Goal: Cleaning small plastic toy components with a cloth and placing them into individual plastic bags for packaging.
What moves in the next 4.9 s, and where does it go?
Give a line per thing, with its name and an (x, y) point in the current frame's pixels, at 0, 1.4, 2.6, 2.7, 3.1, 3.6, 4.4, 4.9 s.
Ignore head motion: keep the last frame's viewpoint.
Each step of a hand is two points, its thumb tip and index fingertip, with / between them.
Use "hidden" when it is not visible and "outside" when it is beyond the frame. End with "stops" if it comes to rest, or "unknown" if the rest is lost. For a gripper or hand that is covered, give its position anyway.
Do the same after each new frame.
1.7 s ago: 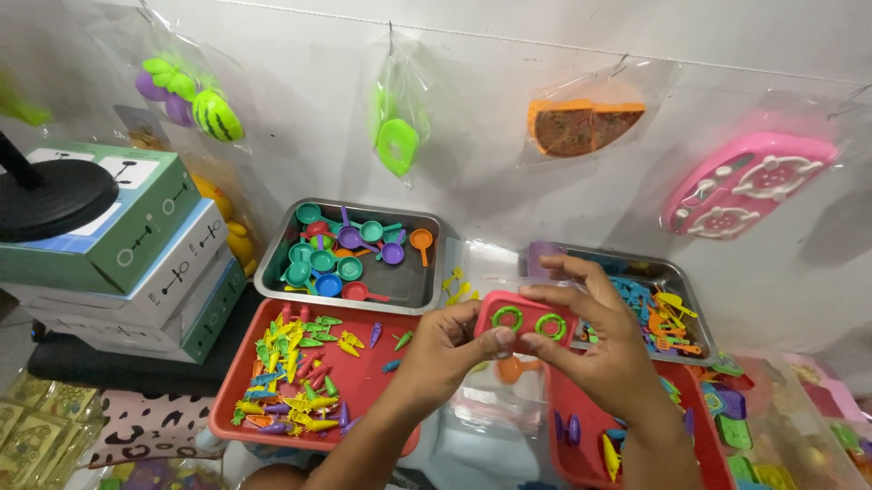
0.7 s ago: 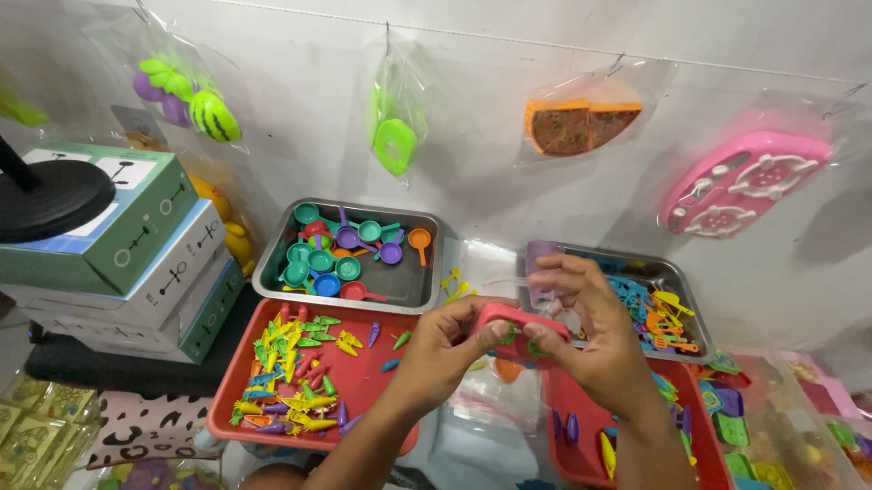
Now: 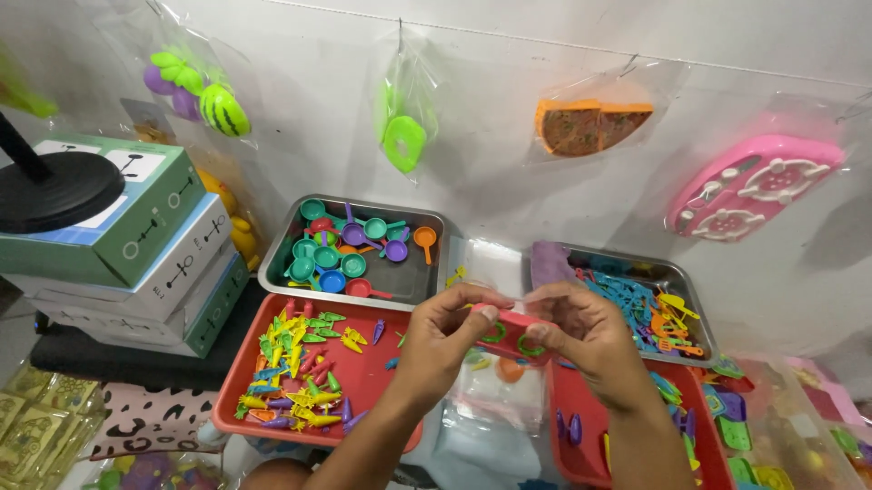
red toy stove with green burners: (511, 333) (526, 296) (528, 323) (526, 323) (526, 323) (506, 333) (508, 349) (513, 313)
clear plastic bag: (511, 310) (530, 298) (530, 303) (530, 303) (535, 289) (506, 291) (506, 301) (511, 283)
left hand: (491, 315)/(505, 309) (498, 324)/(507, 307) (498, 310)/(509, 294) (496, 310)/(508, 295) (496, 311)/(507, 289) (484, 308)/(498, 298) (497, 320)/(497, 288) (494, 326)/(487, 264)
right hand: (532, 335)/(528, 304) (559, 336)/(561, 258) (575, 301)/(570, 287) (573, 304)/(568, 287) (547, 319)/(542, 305) (532, 329)/(526, 305) (529, 329)/(526, 320) (532, 339)/(527, 300)

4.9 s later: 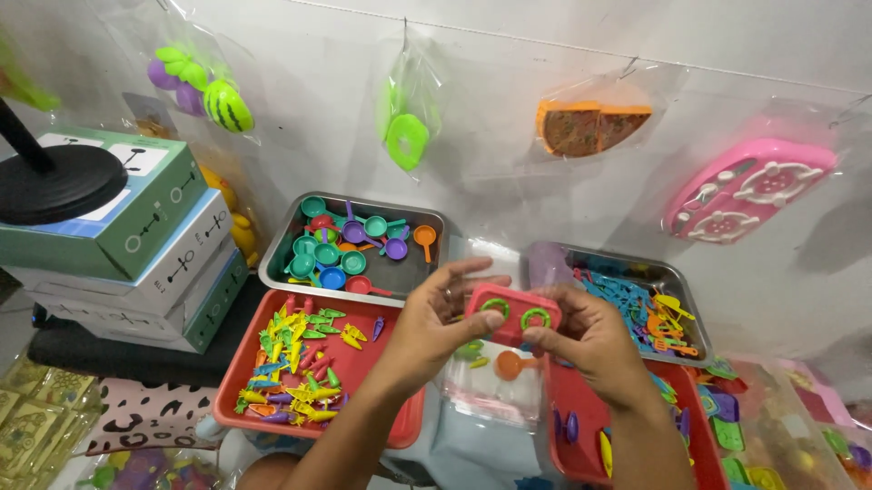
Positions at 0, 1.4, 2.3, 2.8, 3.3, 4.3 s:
red toy stove with green burners: (514, 313) (508, 325) (499, 353) (476, 358) (407, 300) (420, 322)
clear plastic bag: (512, 283) (508, 276) (507, 288) (477, 301) (388, 235) (386, 244)
left hand: (496, 325)/(489, 264) (492, 310)/(502, 298) (494, 314)/(501, 300) (489, 302)/(485, 260) (362, 245)/(378, 225) (385, 244)/(401, 228)
right hand: (532, 339)/(527, 301) (536, 324)/(527, 303) (521, 363)/(515, 310) (495, 359)/(491, 340) (525, 326)/(522, 302) (467, 318)/(477, 294)

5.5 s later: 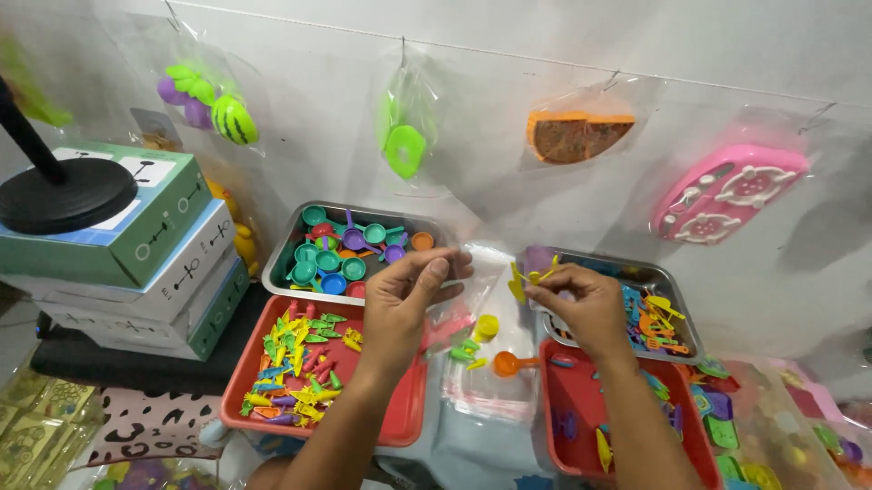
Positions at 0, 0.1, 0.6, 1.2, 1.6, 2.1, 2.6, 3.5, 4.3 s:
red toy stove with green burners: (450, 331) (460, 335) (499, 353) (509, 365) (513, 371) (511, 387) (506, 386) (503, 393) (502, 365)
clear plastic bag: (447, 269) (460, 277) (508, 299) (524, 299) (545, 326) (540, 346) (541, 345) (541, 337) (528, 307)
yellow toy utensil set: (534, 279) (551, 280) (552, 297) (585, 328) (683, 302) (668, 285) (632, 301) (592, 310) (554, 299)
left hand: (445, 261)/(456, 250) (464, 267)/(473, 253) (524, 307)/(521, 286) (518, 310)/(527, 300) (535, 339)/(545, 327) (544, 369)/(553, 356) (534, 355)/(544, 343) (538, 348)/(546, 316) (519, 308)/(526, 292)
right hand: (528, 295)/(539, 288) (545, 302)/(559, 295) (533, 322)/(551, 314) (592, 327)/(574, 318) (668, 339)/(687, 317) (647, 318)/(664, 300) (614, 337)/(631, 321) (586, 318)/(590, 316) (545, 320)/(548, 309)

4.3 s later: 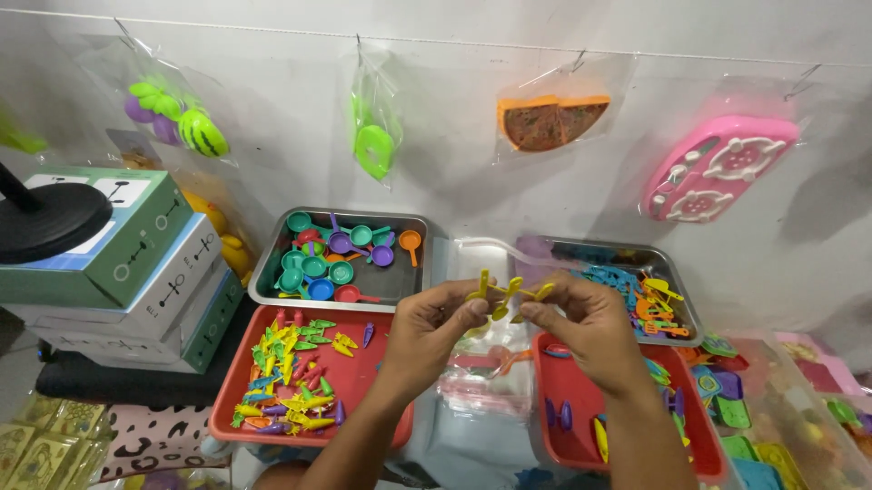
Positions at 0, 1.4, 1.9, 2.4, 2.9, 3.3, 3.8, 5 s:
red toy stove with green burners: (476, 362) (502, 367) (498, 351) (505, 357) (500, 354) (502, 350) (493, 350) (480, 341)
clear plastic bag: (501, 302) (541, 283) (541, 273) (550, 255) (552, 248) (582, 256) (581, 265) (546, 245)
yellow toy utensil set: (507, 295) (524, 314) (532, 308) (523, 314) (524, 303) (531, 305) (525, 305) (501, 301)
left hand: (490, 303)/(497, 286) (513, 362)/(516, 343) (513, 374)/(516, 343) (508, 381)/(509, 350) (505, 349)/(507, 344) (509, 375)/(505, 311) (516, 377)/(515, 318) (496, 353)/(493, 326)
right hand: (522, 314)/(524, 302) (551, 290)/(549, 283) (524, 311)/(528, 297) (529, 300)/(533, 288) (504, 323)/(511, 280) (498, 318)/(506, 308) (489, 314)/(500, 308) (529, 297)/(520, 282)

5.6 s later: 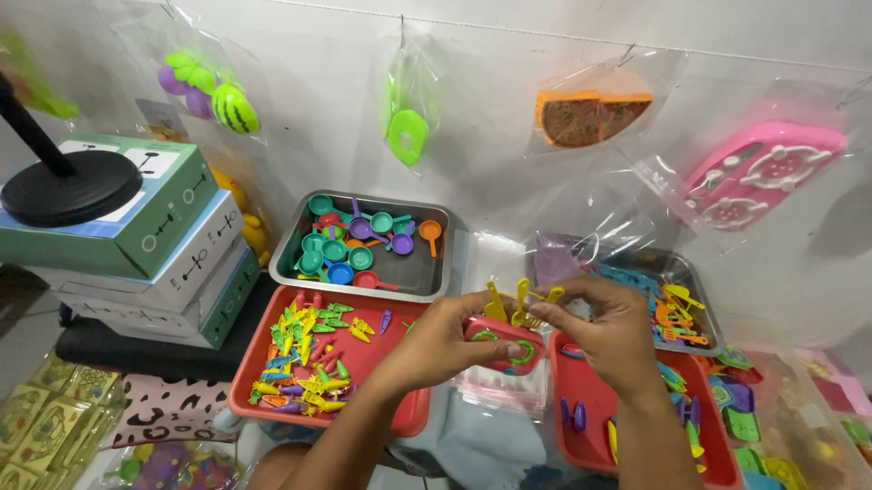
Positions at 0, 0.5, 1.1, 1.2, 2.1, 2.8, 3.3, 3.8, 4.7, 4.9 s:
clear plastic bag: (586, 249) (593, 264) (584, 265) (580, 263) (566, 294) (575, 298) (574, 310) (570, 294) stops
yellow toy utensil set: (522, 302) (523, 306) (514, 309) (513, 309) (523, 314) (536, 316) (535, 310) stops
left hand: (516, 358)/(515, 318) (512, 360)/(517, 327) (513, 357)/(512, 321) (511, 358)/(510, 321) (513, 372)/(514, 332) (512, 364)/(511, 325) (512, 379)/(519, 330) (516, 368)/(518, 318) stops
right hand: (532, 314)/(542, 296) (521, 325)/(527, 302) (521, 318)/(527, 304) (536, 313)/(538, 303) (540, 310)/(538, 297) (573, 290)/(571, 283) (552, 311)/(555, 305) (558, 307)/(558, 296) (554, 301)/(550, 298) (570, 295)/(568, 286)

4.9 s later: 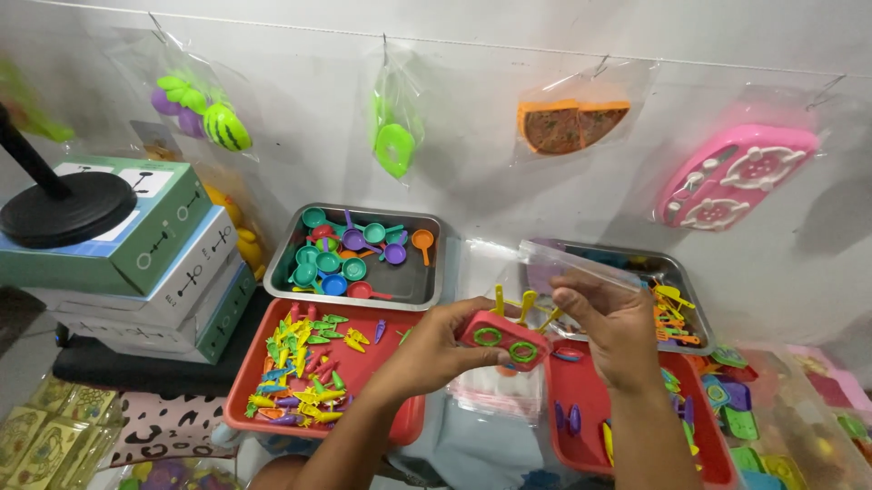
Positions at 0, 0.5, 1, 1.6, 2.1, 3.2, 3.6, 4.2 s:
clear plastic bag: (553, 299) (559, 292) (562, 294) (567, 295) (572, 298) (568, 298) (564, 292) (566, 301)
yellow toy utensil set: (526, 306) (521, 307) (520, 307) (522, 305) (518, 304) (514, 306) (508, 304) (520, 327)
left hand: (506, 366)/(509, 323) (503, 365)/(508, 323) (502, 364)/(507, 325) (503, 364)/(510, 315) (501, 366)/(508, 314) (510, 363)/(515, 304) (513, 361)/(518, 304) (512, 377)/(520, 329)
right hand: (558, 296)/(556, 288) (547, 302)/(548, 292) (537, 305)/(544, 291) (543, 313)/(555, 295) (538, 314)/(550, 304) (524, 314)/(529, 299) (514, 314)/(522, 306) (579, 282)/(568, 267)

